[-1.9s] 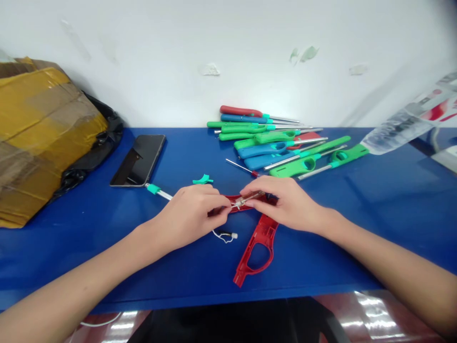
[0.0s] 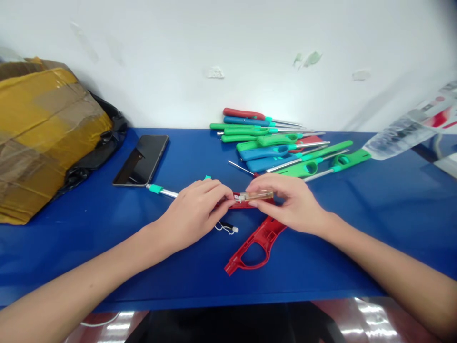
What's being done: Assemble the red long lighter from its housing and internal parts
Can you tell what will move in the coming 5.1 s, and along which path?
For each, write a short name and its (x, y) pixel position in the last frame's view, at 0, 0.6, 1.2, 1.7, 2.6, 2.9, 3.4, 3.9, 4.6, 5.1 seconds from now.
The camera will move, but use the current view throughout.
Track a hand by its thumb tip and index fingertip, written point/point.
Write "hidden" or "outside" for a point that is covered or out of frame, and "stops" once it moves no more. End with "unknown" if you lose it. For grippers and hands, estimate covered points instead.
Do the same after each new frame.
black piezo igniter with white wires: (228, 227) (226, 227) (226, 227) (226, 226) (223, 223) (224, 223) (223, 224) (220, 203) (239, 204) (242, 210)
left hand: (229, 200)/(229, 203) (226, 201)/(227, 204) (227, 201)/(227, 205) (225, 200)/(225, 203) (224, 196)/(225, 200) (224, 197)/(225, 200) (224, 195)/(225, 199) (220, 180)/(218, 182) (217, 212)/(220, 205) (218, 206)/(222, 206)
right hand: (253, 201)/(248, 196) (254, 199)/(247, 194) (256, 198)/(248, 194) (254, 199)/(248, 193) (256, 201)/(244, 194) (255, 199)/(237, 197) (255, 198)/(240, 195) (255, 200)/(240, 196) (255, 199)/(239, 184) (254, 195)/(242, 194)

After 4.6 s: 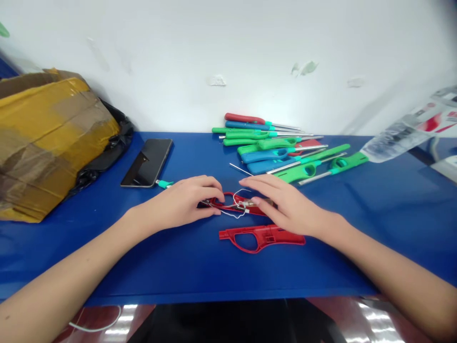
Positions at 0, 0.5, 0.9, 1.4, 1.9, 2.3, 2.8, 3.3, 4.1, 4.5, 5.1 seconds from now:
translucent gas tank with valve: (254, 204) (257, 204) (259, 206) (262, 204) (254, 198) (259, 203) (261, 205) (263, 204) (264, 208) stops
metal nozzle tube with teal collar: (171, 186) (172, 185) (172, 186) (173, 187) (192, 197) (193, 199) (194, 199) (195, 199) (191, 198) (196, 201) (179, 190)
black piezo igniter with white wires: (240, 205) (243, 210) (247, 207) (245, 207) (243, 201) (249, 199) (248, 200) (246, 198) (245, 202) (246, 203) (240, 201)
left hand: (219, 212)/(222, 206) (221, 207)/(224, 207) (218, 209)/(225, 203) (221, 207)/(217, 210) (205, 207)/(212, 202) (206, 204)/(211, 205) (206, 203)/(210, 204) (207, 204)/(210, 204) (209, 206)/(215, 208) (220, 210)/(227, 187) (234, 213)/(236, 206)
right hand: (255, 199)/(240, 185) (254, 196)/(243, 195) (259, 190)/(251, 191) (250, 199)/(243, 186) (243, 206)/(236, 193) (250, 199)/(241, 187) (249, 207)/(240, 192) (256, 203)/(237, 193) (254, 204)/(238, 198) (257, 205)/(237, 185) (262, 212)/(254, 209)

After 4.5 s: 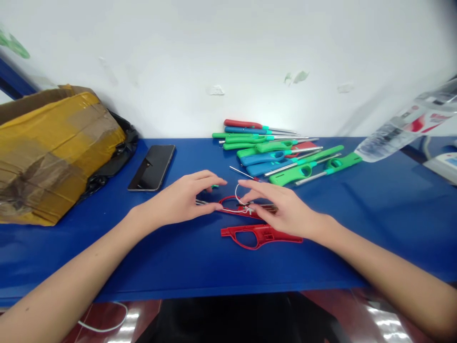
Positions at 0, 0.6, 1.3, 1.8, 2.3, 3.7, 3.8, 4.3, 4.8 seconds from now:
red lighter housing base half: (243, 209) (247, 209) (242, 201) stops
translucent gas tank with valve: (264, 209) (266, 207) (260, 201) stops
metal nozzle tube with teal collar: (199, 202) (183, 192) (177, 200) (176, 201) (174, 200) (175, 200) (176, 198) (177, 198) (174, 203)
black piezo igniter with white wires: (246, 202) (240, 201) (237, 198) (237, 197) (237, 195) (241, 198) stops
left hand: (221, 210)/(228, 188) (235, 212)/(236, 206) (234, 209)/(233, 205) (234, 208)/(233, 203) (232, 205)/(235, 199) (233, 209)/(239, 202) stops
right hand: (257, 204)/(237, 185) (261, 211)/(254, 209) (256, 205)/(251, 203) (261, 202)/(254, 203) (262, 202)/(257, 203) (251, 202)/(244, 203) (251, 203)/(244, 202) (252, 210)/(245, 206) (252, 206)/(247, 201)

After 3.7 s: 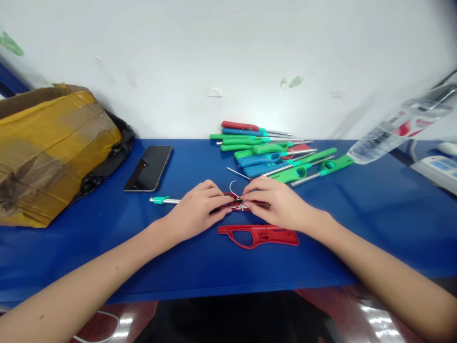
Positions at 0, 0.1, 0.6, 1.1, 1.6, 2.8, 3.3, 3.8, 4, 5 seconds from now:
metal nozzle tube with teal collar: (172, 201) (173, 199) (174, 199) (170, 204) (168, 208) (196, 205) (196, 205) (196, 205) (196, 205) (169, 207)
teal plastic trigger: (211, 187) (211, 187) (211, 187) (211, 187) (211, 187) (211, 187) (208, 186) (209, 186) (221, 187) (228, 200)
left hand: (230, 210)/(236, 203) (230, 210)/(235, 202) (230, 210)/(235, 201) (230, 210)/(233, 203) (230, 209)/(232, 202) (213, 181)/(214, 179) (209, 188)/(217, 180) (212, 188)/(215, 185) (221, 192)/(223, 185) (230, 204)/(231, 198)

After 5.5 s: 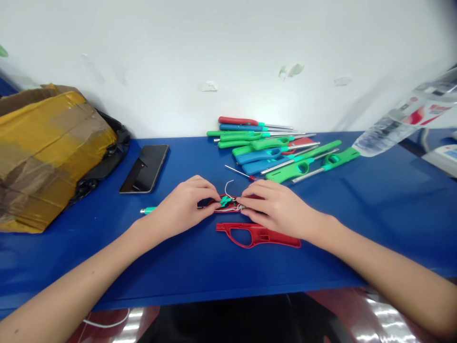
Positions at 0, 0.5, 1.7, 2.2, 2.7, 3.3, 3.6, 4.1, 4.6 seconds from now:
metal nozzle tube with teal collar: (154, 210) (160, 211) (162, 210) (156, 209) (157, 209) (163, 205) (163, 205) (167, 202) (164, 201)
left hand: (220, 204)/(224, 202) (223, 205)/(228, 205) (221, 205)/(224, 209) (221, 215)/(229, 210) (219, 206)/(225, 209) (217, 205)/(222, 209) (217, 204)/(220, 210) (221, 203)/(226, 207) (217, 202)/(227, 205)

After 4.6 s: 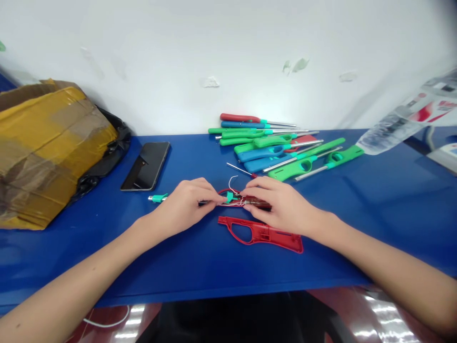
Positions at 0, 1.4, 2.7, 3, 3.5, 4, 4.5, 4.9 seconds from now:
metal nozzle tube with teal collar: (165, 198) (169, 197) (176, 198) stops
left hand: (219, 200)/(229, 203) (224, 200)/(230, 202) (232, 201)/(237, 200) (233, 200)/(236, 203) (227, 199)/(242, 201) (227, 198)/(235, 201) (229, 199)/(236, 202) (230, 205)/(239, 200)
right hand: (247, 204)/(239, 198) (245, 194)/(242, 198) (244, 193)/(239, 198) (245, 192)/(242, 198) (247, 192)/(244, 197) (248, 193)/(246, 198) (243, 198)/(238, 195) (250, 195)/(237, 197)

